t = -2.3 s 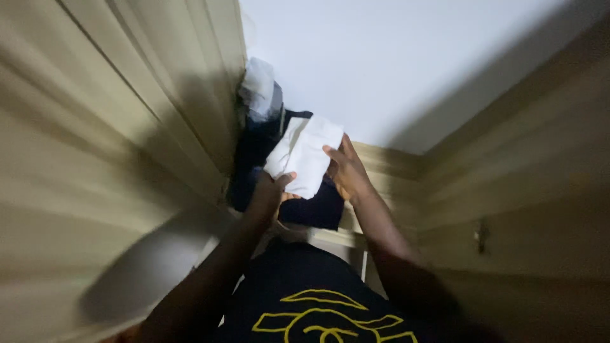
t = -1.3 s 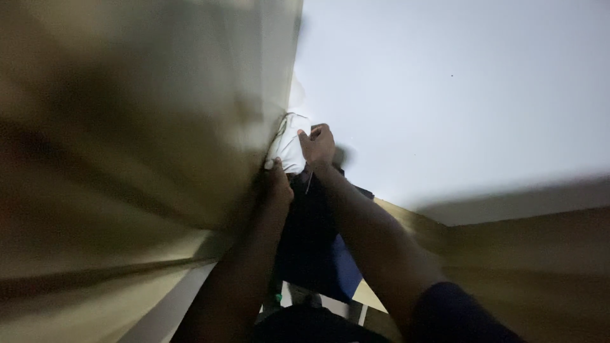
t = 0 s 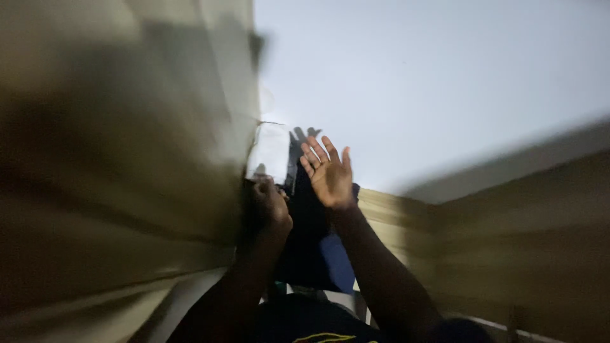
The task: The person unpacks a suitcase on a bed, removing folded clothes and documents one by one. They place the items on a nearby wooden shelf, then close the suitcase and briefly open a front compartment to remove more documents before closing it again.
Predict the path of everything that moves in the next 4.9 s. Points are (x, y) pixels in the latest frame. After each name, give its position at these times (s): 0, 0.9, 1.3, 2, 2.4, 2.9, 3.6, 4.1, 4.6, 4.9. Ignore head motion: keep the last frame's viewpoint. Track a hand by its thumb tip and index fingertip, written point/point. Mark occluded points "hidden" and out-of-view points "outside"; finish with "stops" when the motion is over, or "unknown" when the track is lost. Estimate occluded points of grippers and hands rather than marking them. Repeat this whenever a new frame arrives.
left hand: (268, 177)/(271, 181) outside outside outside outside outside outside outside outside outside
right hand: (348, 147)/(321, 138) outside outside outside outside outside outside outside outside outside

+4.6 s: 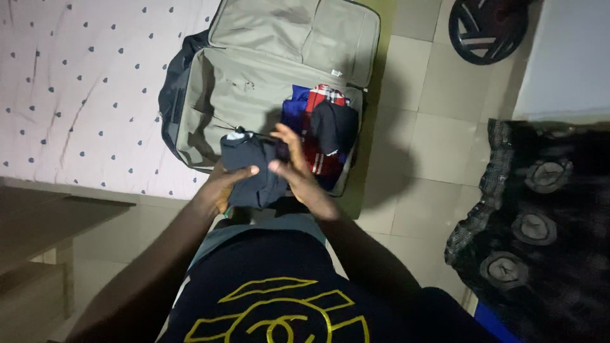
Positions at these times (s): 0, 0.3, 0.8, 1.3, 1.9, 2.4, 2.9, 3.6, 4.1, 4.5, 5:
rolled dark garment with white label: (252, 170) (233, 179) (230, 189) (227, 190) (191, 166) (92, 138) (27, 214) (13, 303) outside outside outside
dark gray folded garment: (334, 126) (327, 118) (323, 114) (315, 125) (298, 137) (134, 151) outside outside outside outside outside
left hand: (256, 171)/(257, 156) (236, 177)/(231, 164) (230, 184)/(224, 173) (223, 188)/(213, 176) (188, 170)/(166, 148) (55, 198)/outside outside outside outside outside outside
right hand: (269, 169)/(280, 128) (322, 121)/(354, 108) (318, 115)/(354, 96) (319, 127)/(327, 113) (319, 134)/(316, 121) (57, 191)/(34, 169) outside outside outside outside outside

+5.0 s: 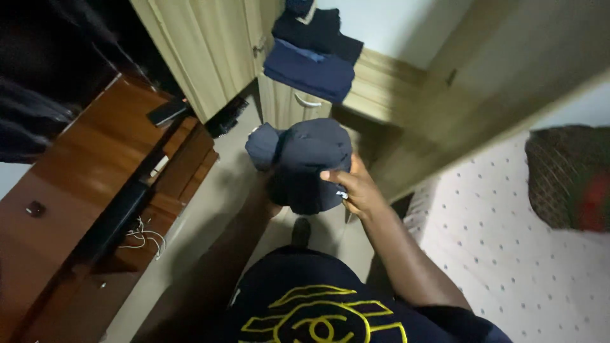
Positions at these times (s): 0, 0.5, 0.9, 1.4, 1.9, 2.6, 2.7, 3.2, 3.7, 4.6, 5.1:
rolled dark garment with white label: (266, 150) (233, 54) (226, 37) (243, 53) (261, 84) (267, 74) (267, 67) (291, 55) (298, 33) (301, 32) (294, 20)
dark gray folded garment: (313, 164) (257, 61) (242, 38) (256, 42) (280, 79) (277, 79) (275, 71) (298, 49) (301, 20) (303, 20) (296, 6)
left hand: (287, 167)/(295, 160) (250, 67)/(233, 54) (245, 69)/(240, 66) (255, 91)/(260, 92) (263, 111)/(260, 104) (272, 88)/(270, 71) (273, 75)/(269, 67) (291, 64)/(283, 71) (289, 43)/(279, 59) (305, 46)/(285, 74) (304, 53)/(301, 23)
right hand: (325, 175)/(324, 144) (283, 78)/(277, 61) (251, 40)/(266, 13) (248, 33)/(279, 15) (289, 84)/(304, 64) (288, 89)/(287, 76) (284, 81)/(289, 70) (322, 44)/(332, 50) (327, 33)/(322, 36) (318, 32)/(325, 39) (317, 20)/(336, 31)

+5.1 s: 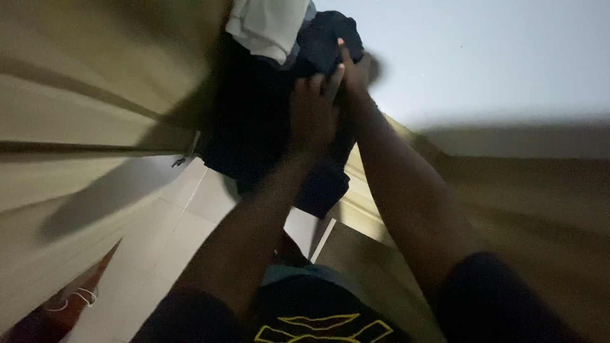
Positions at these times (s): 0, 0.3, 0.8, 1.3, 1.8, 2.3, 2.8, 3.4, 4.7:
rolled dark garment with white label: (322, 57) (318, 50) (307, 53) (295, 47) (295, 82) (295, 82) hidden hidden hidden
dark gray folded garment: (329, 40) (325, 36) (311, 38) (298, 31) (294, 61) (294, 61) hidden hidden hidden
left hand: (337, 103)/(336, 65) (319, 92)/(319, 54) (317, 101)/(309, 60) (316, 103)/(305, 62) (313, 158)/(301, 131) (374, 261)/(375, 242) outside outside outside
right hand: (339, 43)/(356, 52) (342, 51)/(350, 53) (324, 58)/(328, 27) (319, 56)/(312, 23) (393, 135)/(368, 112) (470, 316)/(425, 271) outside outside outside

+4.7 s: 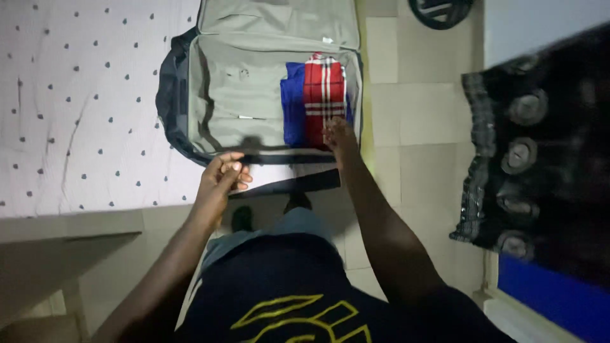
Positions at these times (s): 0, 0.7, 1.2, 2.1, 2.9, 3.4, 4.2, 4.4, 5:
red plaid folded cloth: (325, 98) (311, 95) (298, 89) (211, 58) stops
blue drawstring trousers: (293, 110) (293, 110) (300, 107) (315, 103) (295, 109) (277, 93) (278, 65) stops
blue shirt with plaid trim: (295, 71) (295, 71) (295, 71) (295, 71) (295, 71) (295, 71) (320, 105) (322, 105) (308, 83)
left hand: (238, 167)/(241, 159) (282, 132)/(277, 131) (280, 121)/(277, 119) (313, 114)/(293, 91) (285, 125)/(270, 107) (280, 112)/(273, 94) (311, 86)/(299, 75) (315, 92)/(300, 74) (300, 68)/(294, 66)
right hand: (336, 123)/(332, 132) (313, 88)/(336, 71) (300, 84)/(304, 66) (337, 109)/(362, 85) (340, 103)/(356, 82) (338, 119)/(362, 102) (342, 125)/(350, 131) (339, 127)/(351, 130) (326, 119)/(351, 108)

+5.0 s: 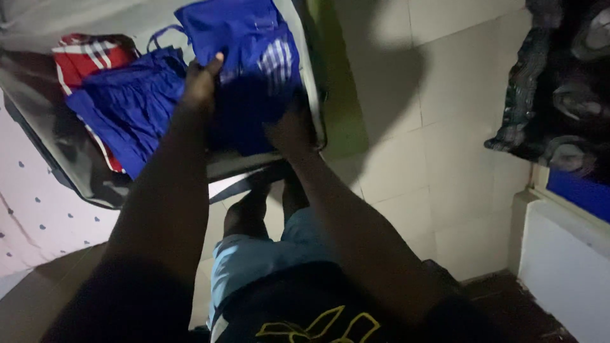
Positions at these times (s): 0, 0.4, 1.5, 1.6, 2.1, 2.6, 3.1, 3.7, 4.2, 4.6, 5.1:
blue shirt with plaid trim: (246, 71) (242, 80) (191, 80) (158, 96) hidden outside outside outside outside outside outside
left hand: (220, 60)/(216, 54) (216, 61)/(205, 45) (174, 50)/(162, 37) (152, 54)/(140, 32) outside outside outside outside outside outside outside
right hand: (274, 128)/(308, 101) (268, 113)/(291, 84) (266, 97)/(271, 67) (264, 98)/(272, 67) outside outside outside outside outside outside outside

